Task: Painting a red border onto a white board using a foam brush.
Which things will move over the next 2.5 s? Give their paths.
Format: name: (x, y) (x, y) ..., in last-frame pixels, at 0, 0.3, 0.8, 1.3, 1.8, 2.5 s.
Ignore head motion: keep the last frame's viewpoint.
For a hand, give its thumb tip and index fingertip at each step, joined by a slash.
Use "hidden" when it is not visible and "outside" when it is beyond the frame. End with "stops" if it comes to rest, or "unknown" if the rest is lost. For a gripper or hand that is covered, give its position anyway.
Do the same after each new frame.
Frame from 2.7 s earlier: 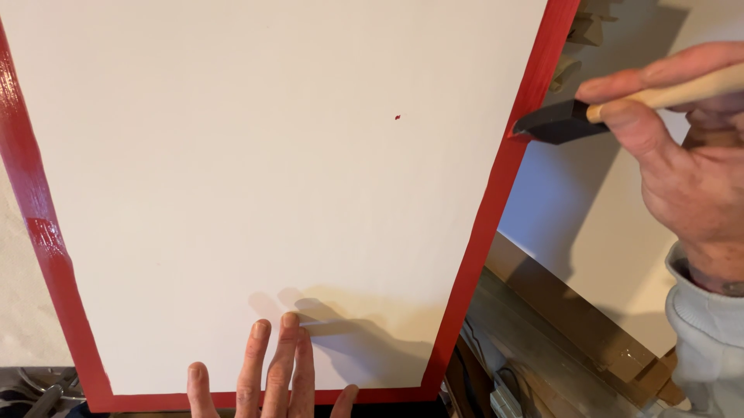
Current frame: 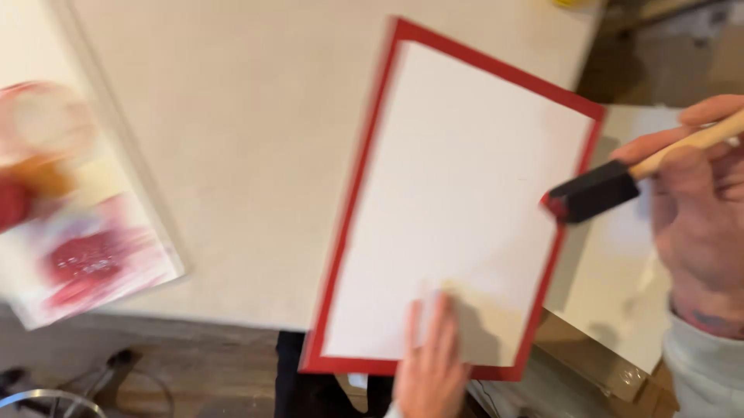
black foam brush with wooden handle: (651, 165) (682, 153) (653, 134) (645, 137) (637, 149) (639, 132)
left hand: outside/(438, 378) (422, 357)/(407, 322) (367, 384)/(357, 366) unknown
right hand: (683, 160)/(685, 133) (670, 156)/(683, 140) (630, 143)/(640, 125) (627, 142)/(635, 129) (612, 155)/(623, 140) (620, 136)/(633, 119)

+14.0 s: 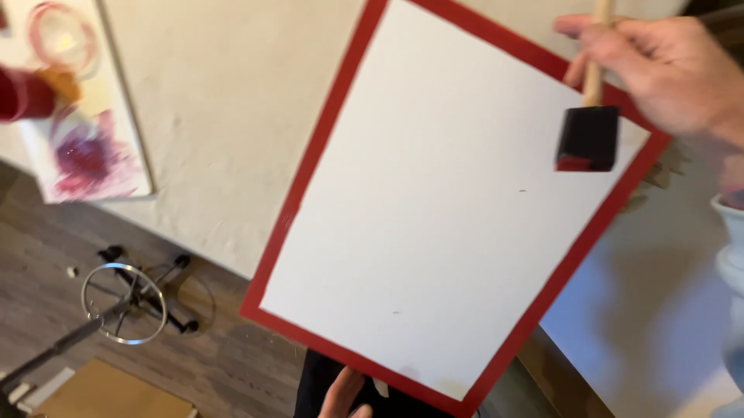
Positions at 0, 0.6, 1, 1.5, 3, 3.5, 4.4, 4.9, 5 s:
black foam brush with wooden handle: (594, 84) (570, 91) (686, 178) (667, 381) (21, 139) (26, 108) outside outside outside
white board with red border: (448, 203) (447, 212) (435, 232) (431, 216) (406, 264) stops
left hand: (367, 399)/(353, 363) (366, 401)/(357, 363) (284, 369)/(270, 327) (259, 165)/(255, 151) (184, 361)/(182, 354) (188, 348)/(191, 337) stops
right hand: (589, 46)/(571, 78) (565, 55)/(558, 95) (694, 138)/(659, 181) (695, 350)/(662, 383) (15, 152)/(27, 137) (17, 115)/(34, 103) (3, 148)/outside (6, 142)/outside (6, 142)/outside

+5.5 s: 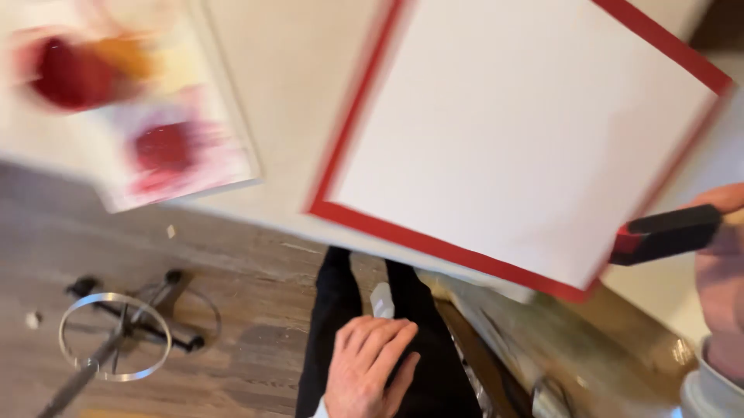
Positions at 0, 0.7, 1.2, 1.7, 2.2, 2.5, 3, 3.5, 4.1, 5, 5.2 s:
black foam brush with wooden handle: (697, 226) (679, 304) (669, 304) (666, 298) (665, 297) (665, 304) (664, 305) (667, 301) (668, 291) (673, 272) (675, 269)
left hand: (413, 354)/(408, 323) (513, 256)/(537, 221) (489, 230)/(527, 220) (493, 231)/(530, 218) (495, 231)/(526, 220) (497, 230)/(528, 220) (499, 231)/(529, 221) (495, 230)/(527, 222) (494, 229)/(524, 223) stops
right hand: outside/(701, 211) (653, 306)/(663, 292) (637, 302)/(648, 291) (640, 298)/(652, 287) (644, 298)/(653, 288) (638, 305)/(651, 294) (639, 304)/(651, 294) (648, 302)/(656, 293) (640, 290)/(652, 280) (653, 269)/(667, 262) (654, 265)/(666, 259)

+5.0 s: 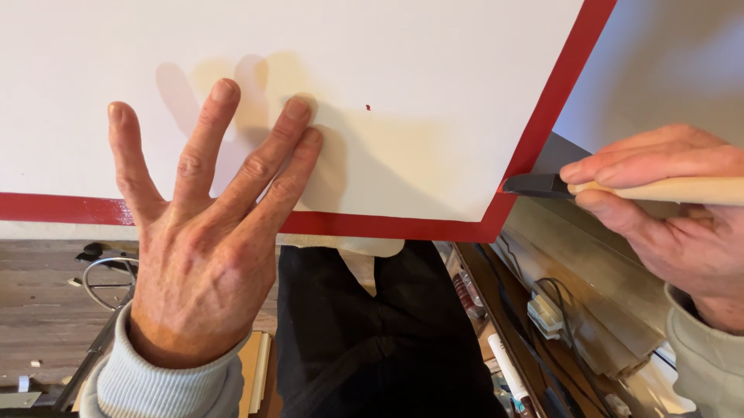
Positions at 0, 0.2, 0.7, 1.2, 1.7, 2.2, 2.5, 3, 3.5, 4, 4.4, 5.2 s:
black foam brush with wooden handle: (622, 189) (628, 181) (650, 155) (671, 124) (712, 198) (679, 204) (741, 169) (683, 195) (586, 342) (521, 343) (524, 330) (76, 316)
left hand: (250, 171)/(314, 142) (251, 176)/(312, 142) (251, 178)/(312, 145) (248, 183)/(311, 141) (250, 195)/(312, 141) (257, 196)/(320, 142) (258, 198)/(319, 142) (257, 195)/(317, 138) (267, 208)/(307, 133) (266, 199)/(313, 134) (273, 202)/(315, 139) (113, 381)/(125, 349)
right hand: (587, 185)/(611, 169) (591, 176)/(611, 164) (607, 157)/(631, 139) (625, 124)/(657, 107) (670, 198)/(694, 171) (611, 201)/(644, 177) (663, 171)/(703, 139) (621, 196)/(646, 170) (569, 336)/(588, 330) (515, 311)/(521, 320) (510, 298)/(518, 311) (33, 378)/(125, 306)

